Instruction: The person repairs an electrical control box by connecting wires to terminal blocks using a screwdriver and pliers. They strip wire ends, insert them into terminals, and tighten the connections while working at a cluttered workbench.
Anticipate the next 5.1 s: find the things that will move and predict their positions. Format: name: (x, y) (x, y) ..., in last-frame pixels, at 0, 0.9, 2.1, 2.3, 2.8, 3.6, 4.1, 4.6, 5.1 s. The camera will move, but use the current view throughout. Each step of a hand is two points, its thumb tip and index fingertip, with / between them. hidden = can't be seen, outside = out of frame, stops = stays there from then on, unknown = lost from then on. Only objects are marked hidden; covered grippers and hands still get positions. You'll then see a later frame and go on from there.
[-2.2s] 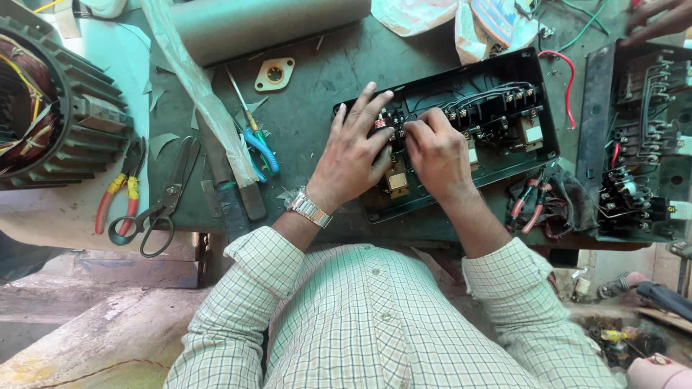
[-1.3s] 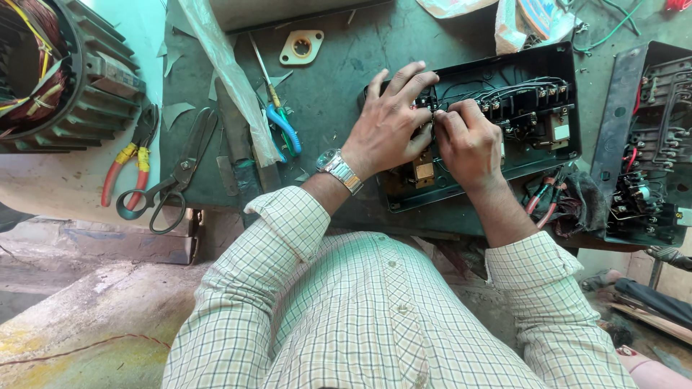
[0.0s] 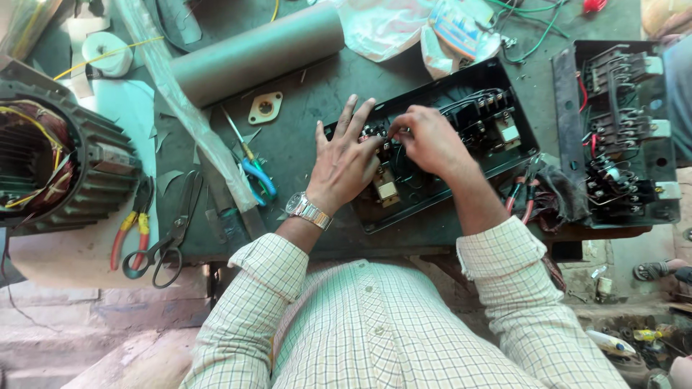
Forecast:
green-handled screwdriver: hidden hidden hidden hidden hidden hidden (429, 195) (434, 217) hidden
left hand: (376, 157)/(381, 143) (374, 157)/(381, 144) (376, 150)/(380, 144) (374, 154)/(379, 145) (363, 158)/(364, 143) (366, 155)/(365, 135) unknown
right hand: (399, 137)/(394, 136) (392, 132)/(386, 130) (393, 140)/(391, 134) (393, 139)/(394, 135) (385, 142)/(401, 143) (390, 139)/(401, 135) (396, 134)/(398, 134) stops

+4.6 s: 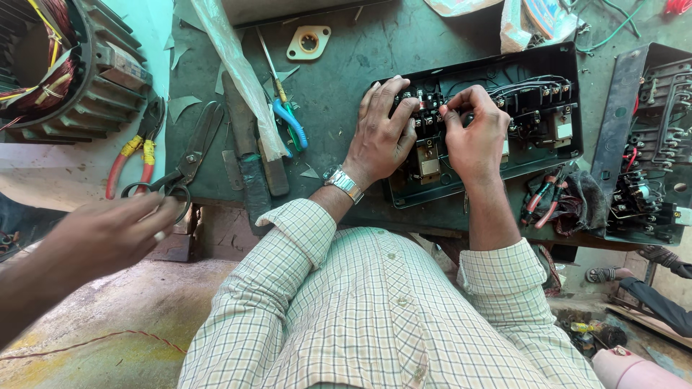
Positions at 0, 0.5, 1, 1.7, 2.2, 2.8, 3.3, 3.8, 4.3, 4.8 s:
green-handled screwdriver: (466, 201) hidden hidden (523, 199) (540, 237) (491, 227) (485, 211) (519, 242) (497, 292) (463, 309)
left hand: (411, 124)/(417, 99) (411, 125)/(418, 100) (412, 121)/(418, 97) (475, 241)/(475, 238) (524, 260)/(529, 265) (551, 292)/(543, 302) (562, 271)/(558, 277) (535, 289)/(530, 294) (484, 319)/(487, 320) (460, 316)/(461, 320)
right hand: (444, 105)/(453, 108) (447, 104)/(450, 107) (473, 96)/(478, 92) (553, 292)/(547, 272) (446, 359)/(474, 338) (498, 281)/(528, 272) (511, 249)/(524, 247) (484, 243)/(480, 235) (411, 327)/(412, 315) (362, 377)/(368, 373)

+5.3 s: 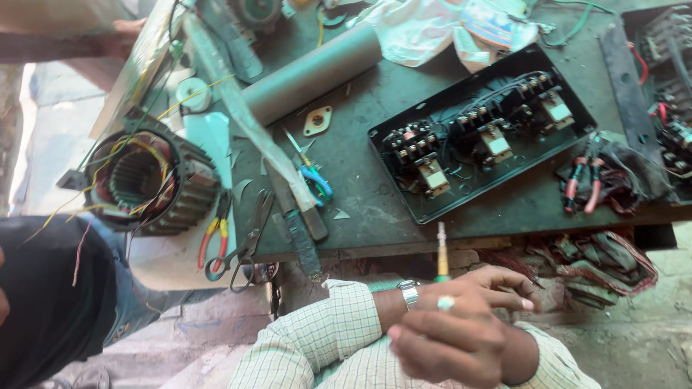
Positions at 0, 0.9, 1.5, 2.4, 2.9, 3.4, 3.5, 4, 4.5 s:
green-handled screwdriver: (442, 260) (567, 209) (552, 228) (554, 230) (551, 177) (532, 175) stops
left hand: (526, 303)/(528, 310) (387, 218)/(391, 217) (403, 196)/(392, 210) (374, 220)/(366, 232) (370, 220)/(362, 234) (430, 237)/(411, 242) (468, 258)/(445, 259) (584, 306)/(550, 320) outside/(662, 377)
right hand: (426, 350)/(405, 334) (624, 182)/(620, 208) (600, 228)/(574, 228) (560, 260)/(556, 251) (523, 206)/(528, 181) (494, 239)/(511, 210) (493, 244)/(508, 216) (622, 336)/(594, 297) outside

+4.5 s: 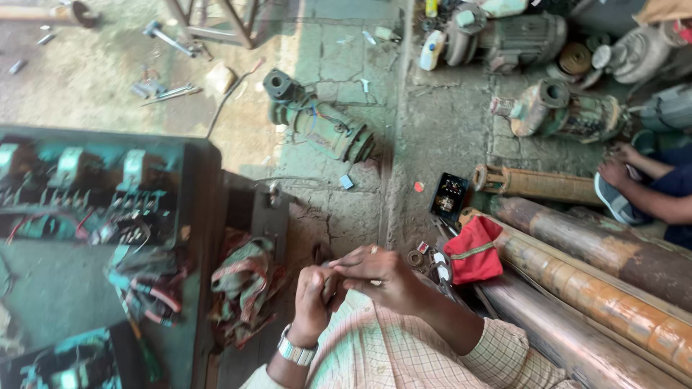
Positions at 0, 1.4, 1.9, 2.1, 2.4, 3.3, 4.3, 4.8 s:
cut-open yellowish plastic container: hidden hidden hidden hidden outside (337, 100) (357, 84) (352, 67)
crumpled beige scrap: hidden hidden hidden hidden hidden (380, 20) (355, 37) (351, 29)
left hand: (315, 277)/(322, 300) (348, 102)/(339, 107) unknown
right hand: (344, 286)/(334, 269) outside unknown

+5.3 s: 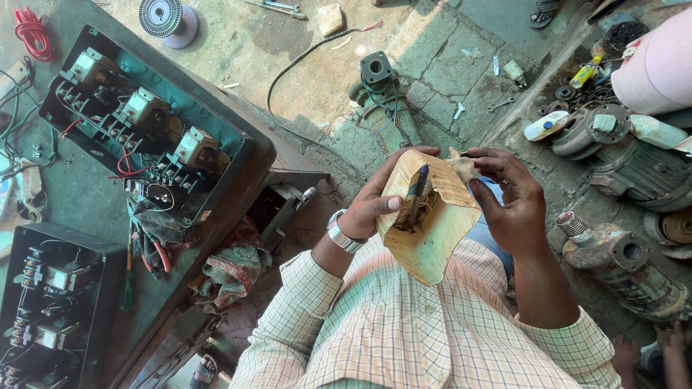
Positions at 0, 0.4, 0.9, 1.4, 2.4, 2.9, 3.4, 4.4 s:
cut-open yellowish plastic container: (428, 216) (433, 217) (444, 216) (440, 211) (430, 212) (425, 205) (413, 198) (406, 206)
crumpled beige scrap: (463, 166) hidden hidden hidden hidden hidden hidden (475, 179)
left hand: (399, 204)/(431, 150) (400, 196)/(431, 149) (415, 190)/(436, 153) (415, 189)/(433, 158) (410, 191)/(426, 160) (397, 179)/(413, 151) (390, 169)/(414, 149) (380, 173)/(412, 153)
right hand: (470, 183)/(473, 163) (490, 182)/(492, 165) (483, 277)/(451, 246) (456, 267)/(428, 231) (458, 270)/(432, 238) (462, 268)/(429, 244) (507, 246)/(498, 239) (494, 183)/(486, 184)

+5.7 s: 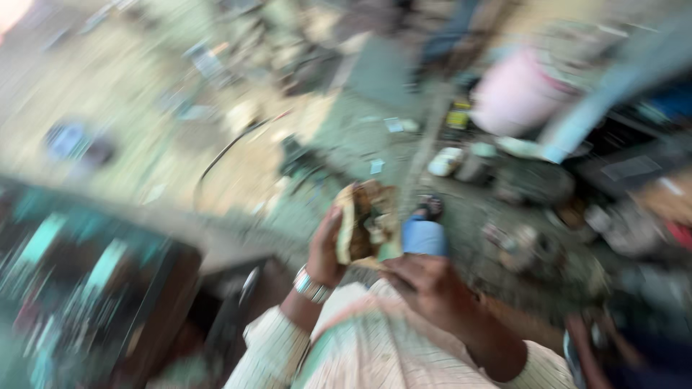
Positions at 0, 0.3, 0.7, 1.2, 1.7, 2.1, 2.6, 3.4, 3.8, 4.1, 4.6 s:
cut-open yellowish plastic container: (365, 225) (550, 183) outside hidden hidden hidden hidden hidden hidden hidden hidden
crumpled beige scrap: (379, 219) (570, 177) outside hidden hidden hidden hidden hidden hidden hidden hidden
short white wire piece: hidden hidden hidden hidden hidden hidden hidden (328, 237) (273, 291) (236, 388) outside
left hand: (340, 208)/(357, 188) (418, 187)/(424, 178) (410, 171)/(409, 170) (419, 157)/(411, 160) (424, 160)/(416, 164) (428, 163)/(419, 167) (423, 171)/(416, 173) (320, 247)/(318, 235) (252, 300)/(250, 295) outside/(214, 388) outside
right hand: (383, 280)/(386, 267) (544, 222)/(549, 220) outside outside outside outside unknown

